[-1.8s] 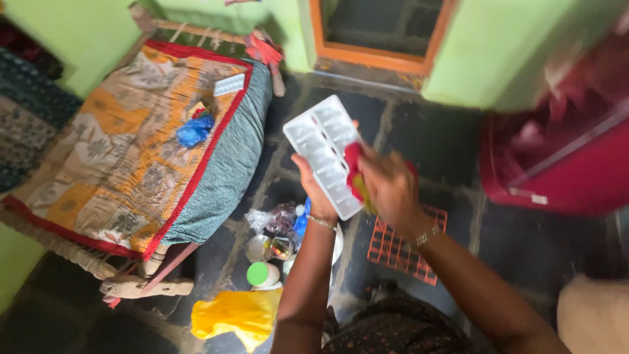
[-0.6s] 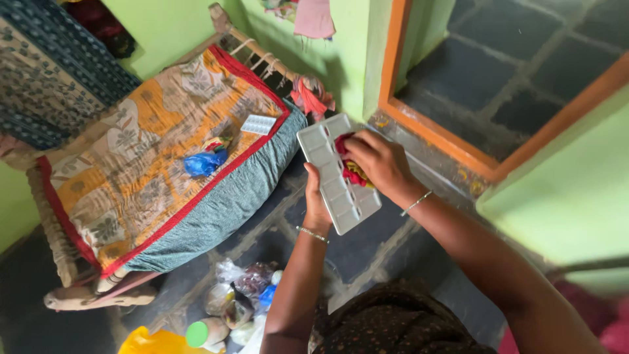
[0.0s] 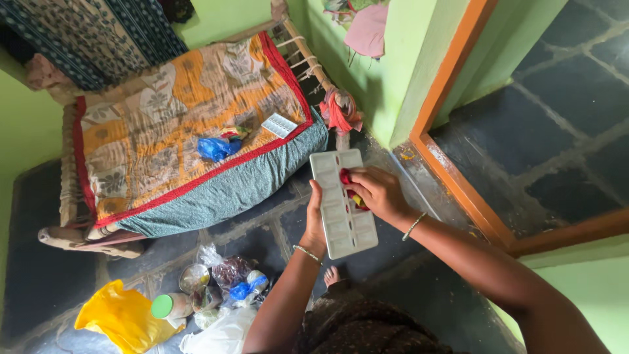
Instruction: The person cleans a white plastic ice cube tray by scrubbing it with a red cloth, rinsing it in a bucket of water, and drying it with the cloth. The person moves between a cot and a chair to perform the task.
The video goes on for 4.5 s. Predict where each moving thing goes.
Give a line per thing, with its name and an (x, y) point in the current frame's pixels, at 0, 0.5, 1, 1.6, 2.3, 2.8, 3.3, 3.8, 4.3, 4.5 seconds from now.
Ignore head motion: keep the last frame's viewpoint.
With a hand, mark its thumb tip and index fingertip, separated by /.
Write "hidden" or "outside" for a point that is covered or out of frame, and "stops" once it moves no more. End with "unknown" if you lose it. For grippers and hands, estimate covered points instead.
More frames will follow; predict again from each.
white ice cube tray: (344, 204) (329, 174) (325, 133) (353, 119) (317, 115) (290, 118) (300, 146) (322, 163) (342, 137) (330, 130)
red and yellow cloth: (353, 191) (341, 166) (352, 153) hidden hidden (322, 159) (351, 179) (355, 188) (361, 160) (354, 153)
left hand: (310, 182)/(345, 175) (302, 159)/(331, 152) (293, 122)/(321, 112) (334, 108)/(358, 107) (296, 104)/(320, 99) (259, 115)/(279, 103) (272, 140)/(286, 134) (313, 155)/(314, 162) (301, 189)/(300, 199) (296, 176)/(301, 181)
right hand: (348, 184)/(349, 176) (347, 170)/(340, 160) (351, 138)/(343, 126) (378, 121)/(378, 118) (345, 128)/(342, 126) (321, 137)/(311, 135) (330, 158)/(329, 163) (345, 169)/(347, 176) (346, 136)/(353, 142) (335, 133)/(349, 134)

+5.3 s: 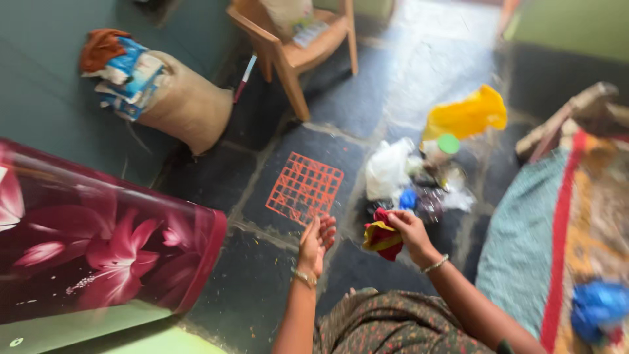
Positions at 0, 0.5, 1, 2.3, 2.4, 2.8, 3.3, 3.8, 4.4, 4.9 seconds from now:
red and yellow cloth: (382, 235) (276, 198) (222, 106) (240, 136) (239, 134) (220, 89) stops
translucent tray with round cups: (309, 32) (309, 32) (309, 32) (280, 84) (284, 82) (237, 39) (177, 23) (203, 44) (221, 18) (167, 54)
left hand: (316, 219)/(326, 217) (279, 199)/(270, 189) (219, 111)/(214, 105) (222, 145)/(235, 153) (217, 146)/(232, 157) (211, 84)/(217, 84) (195, 60)/(191, 62) (216, 74)/(213, 77) (227, 39)/(224, 28) (176, 85)/(180, 79)
right hand: (392, 217)/(387, 215) (278, 186)/(274, 184) (273, 110)/(271, 107) (298, 75)/(294, 69) (301, 73)/(299, 69) (259, 23)/(257, 18) (254, 58)/(256, 61) (245, 48)/(238, 45) (244, 0)/outside outside

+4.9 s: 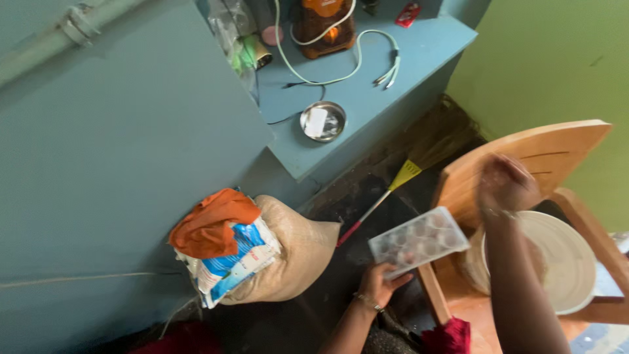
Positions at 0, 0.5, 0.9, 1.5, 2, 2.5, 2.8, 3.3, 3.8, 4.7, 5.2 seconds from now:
translucent tray with round cups: (419, 243) (309, 259) (314, 238) (464, 262) (615, 334) (603, 277) (591, 237) (593, 226) (616, 211) (600, 216) (611, 222)
left hand: (392, 266)/(398, 254) (305, 291)/(302, 275) (312, 262)/(310, 252) (437, 258)/(431, 234) (558, 317)/(571, 292) (543, 256)/(555, 246) (520, 220)/(524, 211) (498, 203)/(509, 221) (614, 225)/(577, 201) (538, 249)/(532, 221) (529, 242)/(561, 215)
right hand: (491, 168)/(483, 166) (306, 158)/(314, 126) (322, 142)/(326, 136) (489, 257)/(519, 220) outside outside (589, 280)/(586, 244) outside (607, 170)/(581, 177) outside/(589, 231) outside/(625, 246)

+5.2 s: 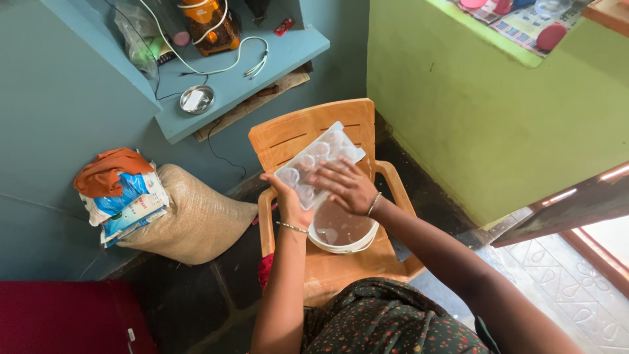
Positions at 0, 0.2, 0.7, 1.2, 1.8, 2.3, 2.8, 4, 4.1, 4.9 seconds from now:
translucent tray with round cups: (318, 165) (319, 165) (318, 168) (321, 164) (333, 164) (312, 166) (325, 179) (315, 183) (313, 181) (357, 209)
left hand: (263, 176)/(301, 163) (274, 174)/(300, 162) (307, 171)/(313, 170) (339, 192)/(324, 179) (342, 181)/(321, 157) (302, 153)/(307, 141) (304, 160)/(321, 155) (285, 167)/(312, 148) (283, 166)/(307, 148) (335, 184)/(362, 179)
right hand: (329, 196)/(315, 178) (330, 174)/(324, 161) (337, 165)/(343, 140) (325, 155)/(330, 138) (335, 132)/(337, 154) (327, 176)/(330, 144) (338, 184)/(331, 165) (312, 203)/(308, 183) (311, 202)/(307, 179) (350, 189)/(347, 175)

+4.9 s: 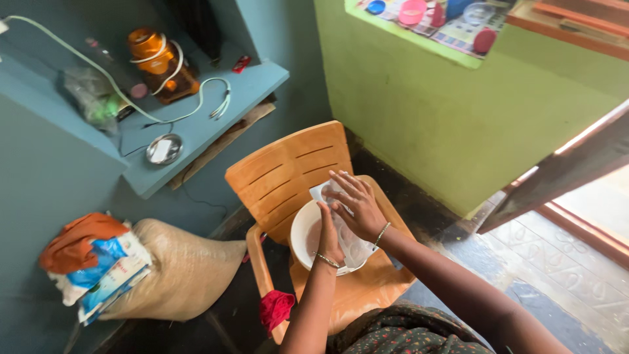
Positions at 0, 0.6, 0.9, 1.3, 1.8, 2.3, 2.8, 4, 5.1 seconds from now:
translucent tray with round cups: (342, 224) (321, 219) (299, 221) (310, 218) (370, 184) (372, 160) (366, 160) (359, 195) (350, 219)
left hand: (316, 205)/(341, 195) (289, 208)/(307, 189) (268, 214)/(295, 196) (284, 208)/(306, 197) (368, 164)/(351, 163) (380, 141)/(358, 143) (376, 141)/(355, 144) (367, 171)/(345, 172) (309, 195)/(326, 182)
right hand: (333, 207)/(326, 194) (302, 221)/(294, 203) (285, 228)/(281, 196) (302, 205)/(301, 187) (367, 166)/(357, 162) (377, 145)/(362, 142) (368, 143)/(354, 140) (341, 180)/(328, 186) (306, 169)/(288, 157)

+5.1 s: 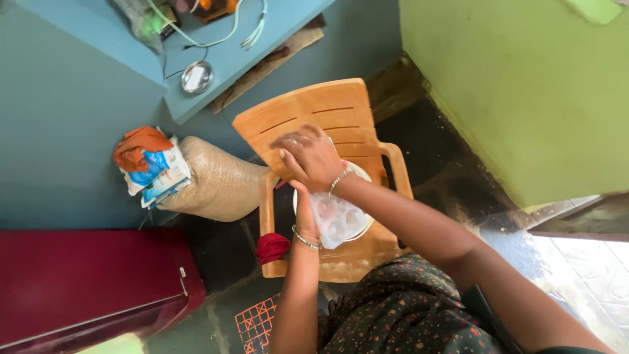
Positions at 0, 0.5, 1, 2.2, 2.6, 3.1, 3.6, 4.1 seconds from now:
translucent tray with round cups: (332, 208) (252, 186) (262, 179) (317, 195) (318, 179) (288, 172) (321, 167) (296, 162)
left hand: (289, 181)/(322, 160) (219, 181)/(249, 153) (253, 161)/(252, 158) (294, 151)/(296, 143) (289, 178)/(304, 139) (262, 156)/(285, 134) (299, 154)/(308, 144) (262, 158)/(273, 148)
right hand: (285, 157)/(272, 139) (253, 245)/(235, 221) (250, 140)/(256, 135) (322, 150)/(303, 141) (301, 112)/(298, 128) (286, 217)/(287, 174) (308, 100)/(306, 112) (335, 157)/(338, 158)

